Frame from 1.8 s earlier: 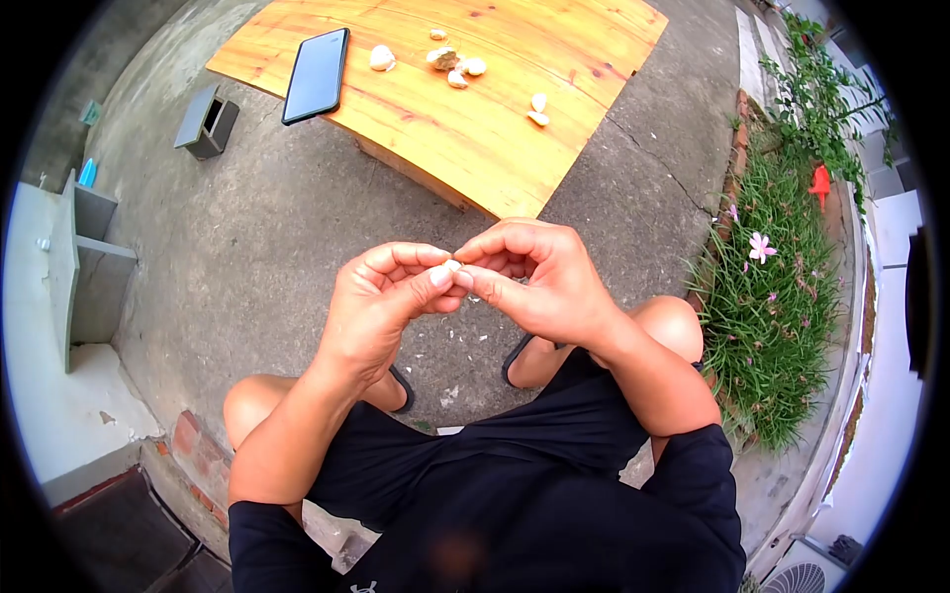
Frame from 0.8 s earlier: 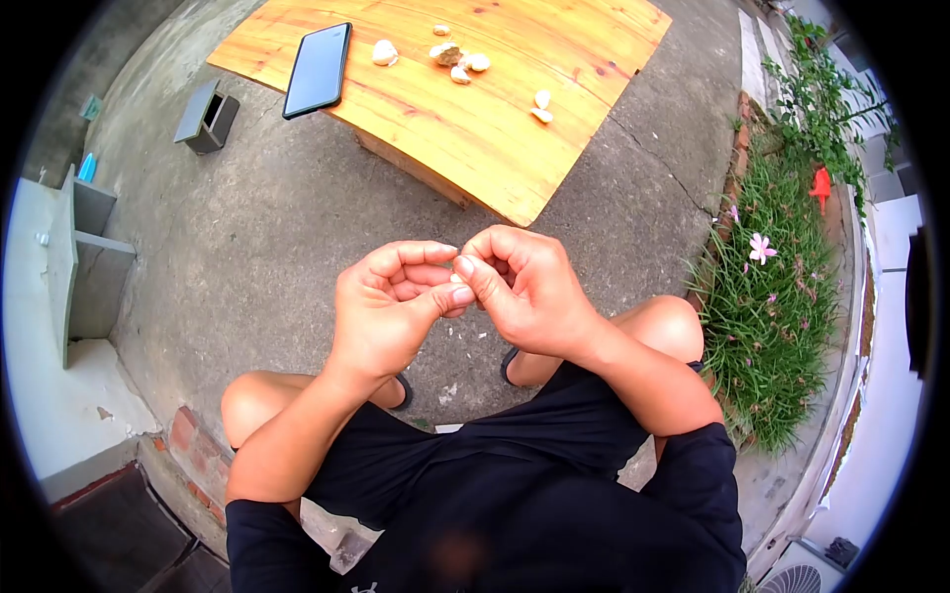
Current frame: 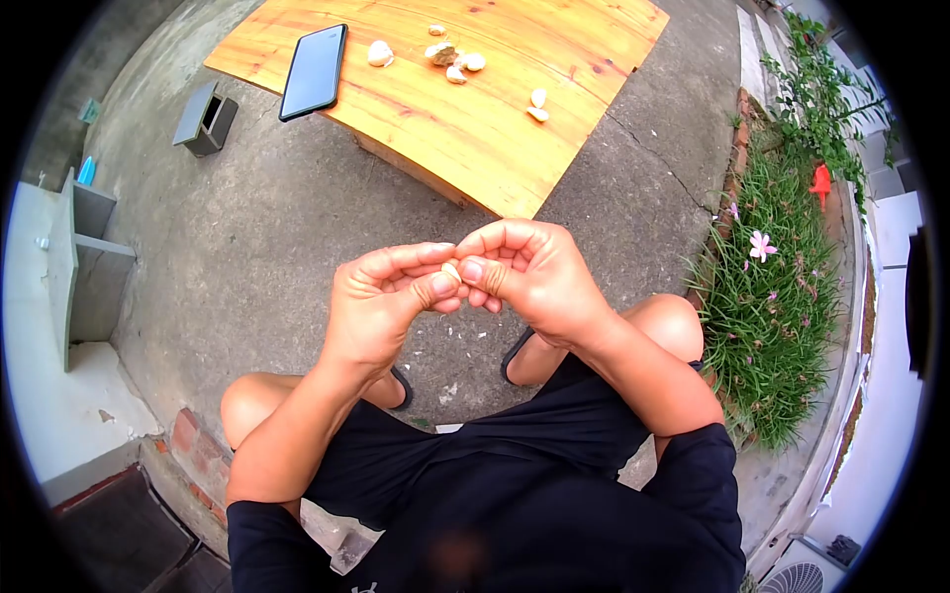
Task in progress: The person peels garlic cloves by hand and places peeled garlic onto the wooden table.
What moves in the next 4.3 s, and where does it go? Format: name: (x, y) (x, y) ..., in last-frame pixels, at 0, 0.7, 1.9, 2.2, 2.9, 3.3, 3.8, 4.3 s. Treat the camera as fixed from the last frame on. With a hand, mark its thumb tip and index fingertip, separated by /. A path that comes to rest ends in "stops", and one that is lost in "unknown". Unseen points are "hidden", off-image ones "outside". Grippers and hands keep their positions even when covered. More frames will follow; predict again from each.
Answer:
small garlic clove: (451, 273) (445, 261) (438, 266) (432, 268) (424, 295) (450, 261) (452, 267) (458, 278)
left hand: (445, 277)/(449, 246) (430, 265)/(437, 246) (443, 272)/(448, 251) (438, 264)/(438, 268) (419, 234)/(433, 279) (433, 254)/(457, 249) (435, 264)/(452, 262) (455, 284)/(464, 271)
right hand: (462, 264)/(456, 260) (464, 264)/(451, 245) (456, 276)/(461, 256) (445, 281)/(446, 265) (427, 305)/(435, 278) (462, 261)/(455, 245) (455, 265)/(447, 250) (471, 260)/(463, 260)

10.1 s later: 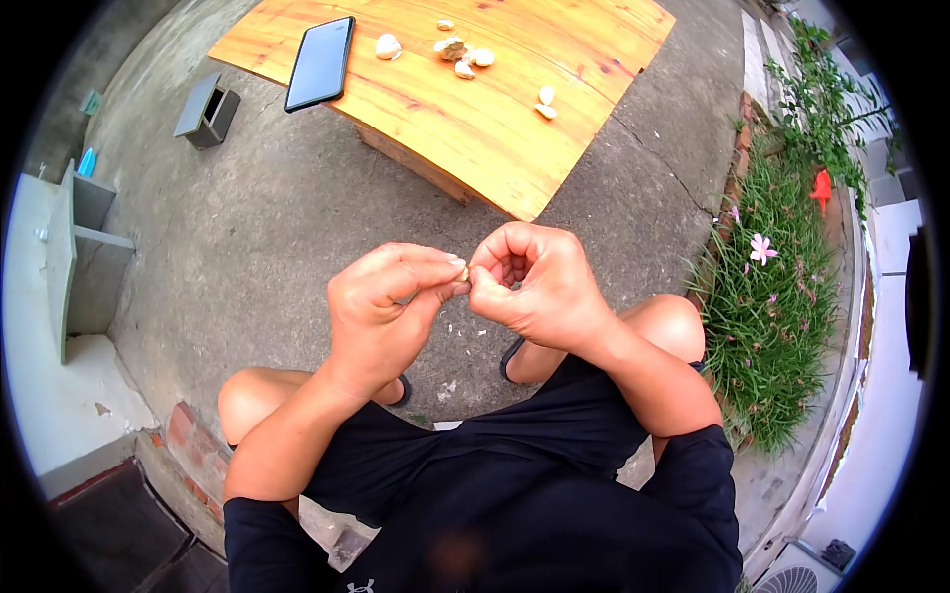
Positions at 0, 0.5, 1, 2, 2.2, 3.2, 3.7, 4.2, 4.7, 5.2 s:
small garlic clove: (463, 273) (460, 270) (445, 263) (446, 258) (440, 256) (456, 273) (459, 282) (461, 287) (454, 269) (454, 274)
left hand: (452, 278)/(456, 267) (455, 281)/(461, 259) (431, 258)/(447, 248) (430, 256)/(439, 241) (424, 251)/(437, 239) (442, 264)/(452, 273) (447, 271)/(456, 281) (448, 280)/(463, 272) (438, 266)/(448, 256) (438, 267)/(448, 262)
right hand: (470, 278)/(478, 276) (467, 275)/(474, 274) (475, 280)/(480, 277) (489, 270)/(503, 265) (476, 272)/(483, 259) (470, 283)/(481, 274) (472, 289)/(483, 280) (499, 273)/(504, 271) (488, 272)/(479, 258) (483, 288)/(480, 278)

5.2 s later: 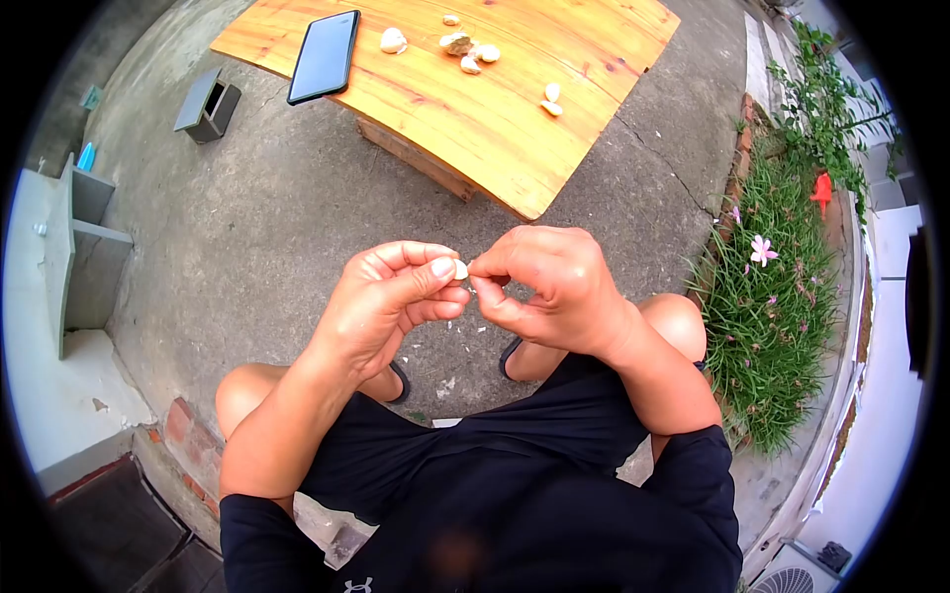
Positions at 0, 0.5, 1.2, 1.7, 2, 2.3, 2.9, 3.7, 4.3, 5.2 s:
left hand: (443, 262)/(453, 258) (449, 270)/(462, 258) (455, 277)/(459, 237) (450, 278)/(460, 246) (450, 275)/(463, 248) (444, 269)/(456, 246) (450, 272)/(455, 253) (445, 271)/(458, 250) (450, 274)/(458, 261) (443, 265)/(455, 256)
right hand: (488, 285)/(486, 274) (492, 268)/(498, 257) (482, 276)/(482, 271) (486, 278)/(481, 264) (489, 274)/(487, 261) (488, 276)/(486, 261) (484, 283)/(488, 271) (492, 265)/(476, 264) (480, 280)/(476, 274) (482, 281)/(480, 267)

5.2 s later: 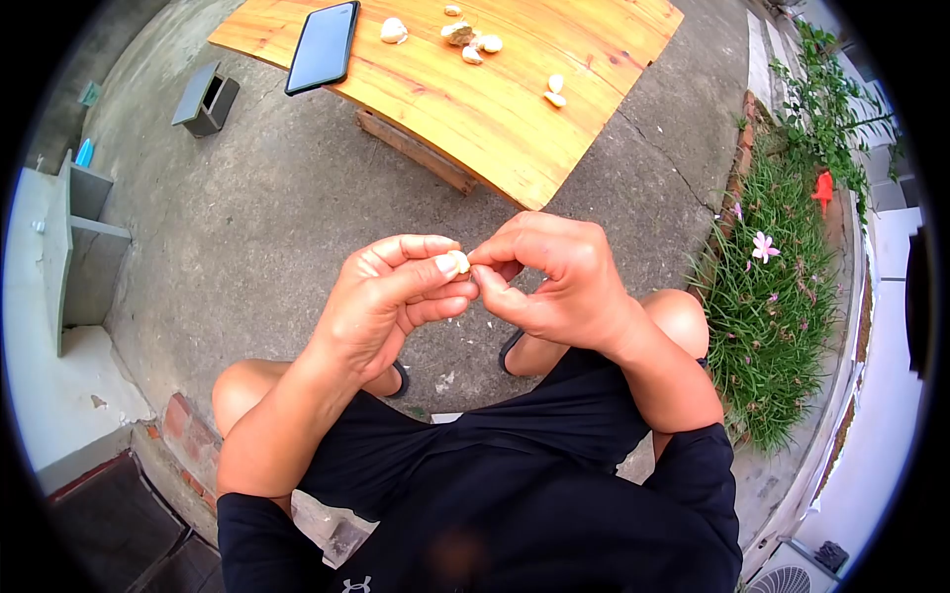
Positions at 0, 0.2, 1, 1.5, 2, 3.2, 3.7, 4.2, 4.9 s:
left hand: (444, 257)/(456, 248) (447, 258)/(456, 248) (452, 266)/(463, 250) (447, 265)/(466, 243) (452, 266)/(462, 248) (448, 265)/(459, 258) (459, 275)/(460, 251) stops
right hand: (484, 273)/(482, 259) (483, 278)/(489, 267) (490, 273)/(501, 266) (500, 263)/(504, 250) (484, 263)/(488, 262) (468, 256)/(465, 263) (475, 259)/(467, 254) stops

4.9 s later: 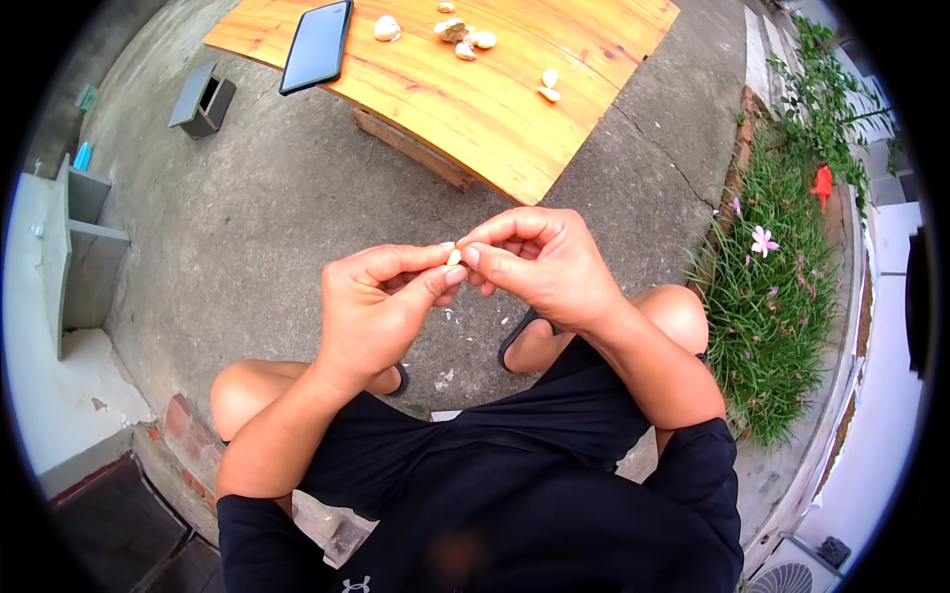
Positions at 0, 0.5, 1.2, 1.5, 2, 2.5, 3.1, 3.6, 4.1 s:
left hand: (450, 270)/(452, 250) (450, 262)/(456, 245) (448, 264)/(455, 246) (435, 250)/(447, 237) (437, 257)/(446, 241) (436, 248)/(444, 237) (436, 247)/(450, 235) (446, 257)/(463, 236) (445, 259)/(458, 240)
right hand: (470, 251)/(461, 251) (483, 251)/(473, 239) (482, 260)/(493, 251) (488, 254)/(498, 247) (476, 248)/(481, 259) (482, 250)/(474, 267) (479, 255)/(481, 241) (486, 258)/(483, 242) (477, 251)/(475, 239)

